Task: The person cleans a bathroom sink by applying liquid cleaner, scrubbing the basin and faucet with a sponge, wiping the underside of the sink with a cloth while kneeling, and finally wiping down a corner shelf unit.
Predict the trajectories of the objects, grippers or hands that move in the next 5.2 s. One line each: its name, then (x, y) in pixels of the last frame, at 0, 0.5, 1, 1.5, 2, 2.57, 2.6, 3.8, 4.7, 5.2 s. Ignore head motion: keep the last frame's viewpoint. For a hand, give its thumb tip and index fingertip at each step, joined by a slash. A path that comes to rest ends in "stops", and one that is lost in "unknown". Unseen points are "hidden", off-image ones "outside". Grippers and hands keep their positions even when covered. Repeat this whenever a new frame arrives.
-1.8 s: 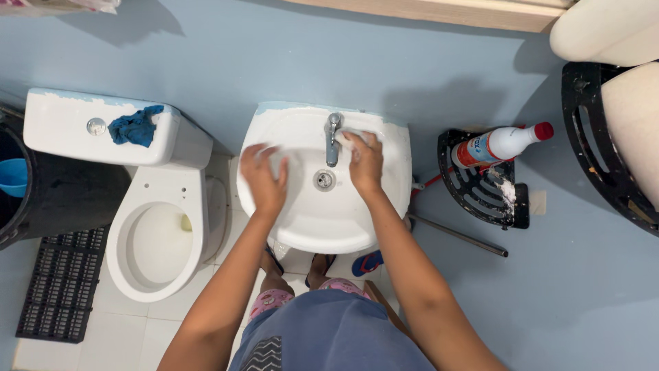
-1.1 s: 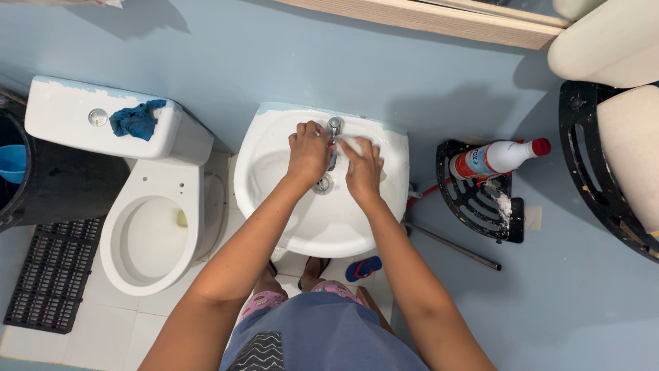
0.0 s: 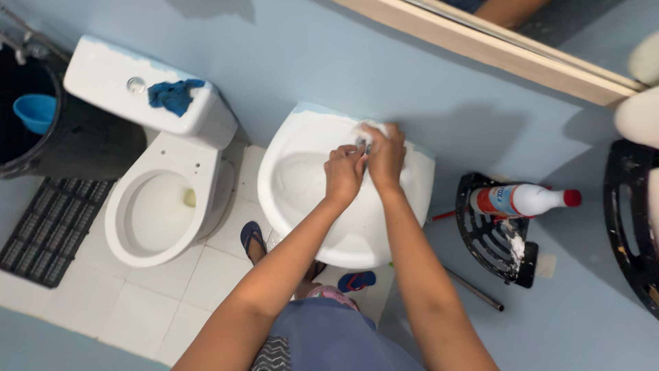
soapy pale yellow sponge: (375, 135) (368, 136) (384, 121) (381, 136) (385, 146) (391, 148) (392, 149) (381, 162) (349, 150) (343, 147)
left hand: (364, 155)/(363, 145) (360, 154)/(358, 146) (350, 160)/(333, 146) (326, 171)/(317, 152) (303, 169)/(302, 151) (366, 158)/(365, 141) (367, 157)/(367, 141) (381, 157)/(377, 153) (361, 164)/(367, 147) (360, 150)/(363, 141)
right hand: (375, 139)/(364, 123) (362, 149)/(356, 131) (354, 146)/(354, 140) (360, 149)/(363, 136) (365, 154)/(373, 142) (392, 150)/(393, 142) (391, 153)/(393, 145) (385, 188)/(381, 172) (384, 170)/(387, 154) (382, 153)/(383, 149)

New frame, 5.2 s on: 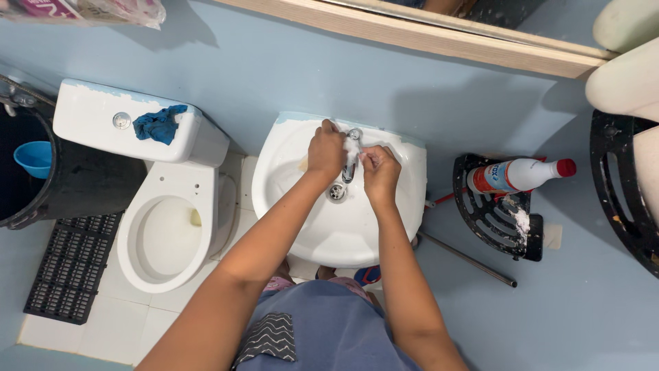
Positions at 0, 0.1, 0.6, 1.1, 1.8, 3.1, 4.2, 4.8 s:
soapy pale yellow sponge: (324, 154) (325, 155) (328, 161) (322, 148) (325, 151) (308, 149) (369, 159) (368, 152)
left hand: (341, 154)/(343, 144) (343, 153)/(344, 139) (340, 152)/(339, 138) (338, 147)/(343, 134) (344, 152)/(348, 139) (330, 148)/(338, 141) (361, 171)/(347, 152) (358, 173)/(348, 154)
right hand: (362, 155)/(362, 150) (364, 154)/(364, 150) (358, 159)/(353, 154) (360, 169)/(355, 159) (359, 168)/(356, 158) (357, 170)/(354, 160) (381, 166)/(364, 150) (372, 164)/(365, 151)

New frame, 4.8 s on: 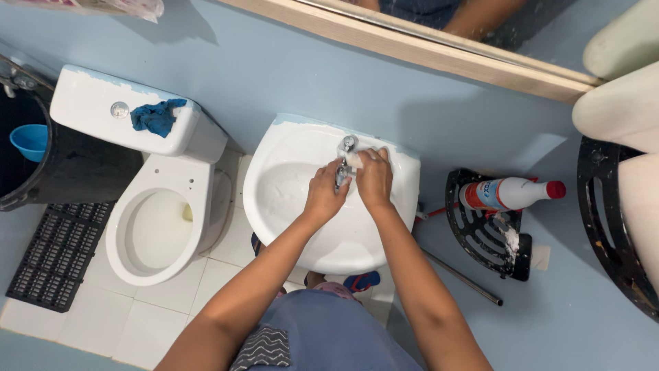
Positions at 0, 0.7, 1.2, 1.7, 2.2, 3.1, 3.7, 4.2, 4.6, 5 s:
soapy pale yellow sponge: (359, 161) (357, 188) (339, 172) (349, 174) (343, 165) (367, 155) (364, 160) (365, 161) (368, 153) (423, 181)
left hand: (347, 181)/(339, 162) (342, 167)/(350, 159) (327, 182)/(335, 176) (345, 186)/(352, 187) (331, 191)/(341, 187) (348, 166)/(340, 146) (345, 165)/(334, 149) (349, 171)/(328, 145) (355, 195)/(326, 157) (343, 197)/(312, 158)
right hand: (362, 173)/(356, 159) (364, 198)/(354, 179) (341, 182)/(334, 167) (335, 174)/(333, 163) (345, 179)/(337, 163) (363, 146)/(364, 129) (366, 153)/(362, 135) (372, 149)/(377, 141) (368, 148)/(381, 137) (423, 175)/(446, 166)

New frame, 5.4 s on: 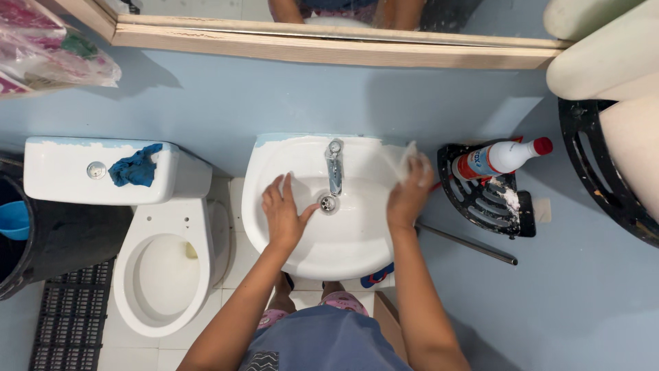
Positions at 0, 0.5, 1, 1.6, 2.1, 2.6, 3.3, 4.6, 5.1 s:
soapy pale yellow sponge: (411, 168) (410, 197) (397, 244) (323, 259) (266, 227) (270, 194) (253, 222) (264, 176) hidden
left hand: (321, 208)/(286, 175) (274, 198)/(250, 179) (242, 200)/(228, 193) (236, 205)/(223, 202) (237, 233)/(227, 227) (221, 222)/(232, 209) (249, 209)/(254, 204) (263, 189)/(274, 166) (270, 164)/(279, 153)
right hand: (402, 184)/(412, 161) (379, 188)/(392, 164) (373, 234)/(389, 213) (298, 263)/(302, 240) (246, 239)/(235, 218) (244, 209)/(243, 194) (292, 256)/(287, 241) (287, 242)/(290, 241) (326, 243)/(330, 244)

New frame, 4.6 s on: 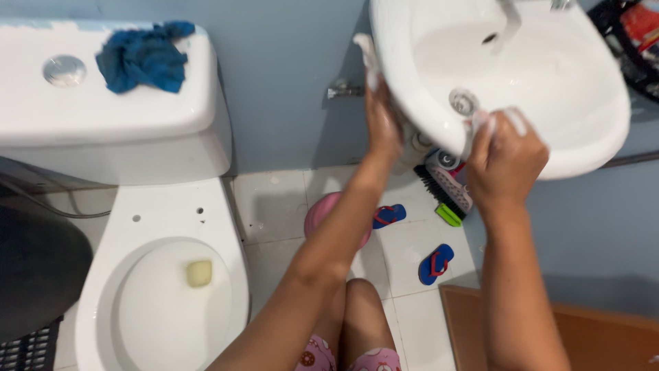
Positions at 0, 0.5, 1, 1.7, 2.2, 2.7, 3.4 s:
soapy pale yellow sponge: (371, 66) hidden hidden (397, 98) (408, 121) (411, 108) (395, 58)
left hand: (379, 78)/(379, 55) (365, 61)/(372, 47) unknown
right hand: (486, 119)/(476, 129) (526, 127)/(524, 136) (583, 122)/(561, 135) (589, 131)/(560, 136) (585, 143)/(565, 132) (592, 141)/(561, 136) (599, 136)/(563, 135)

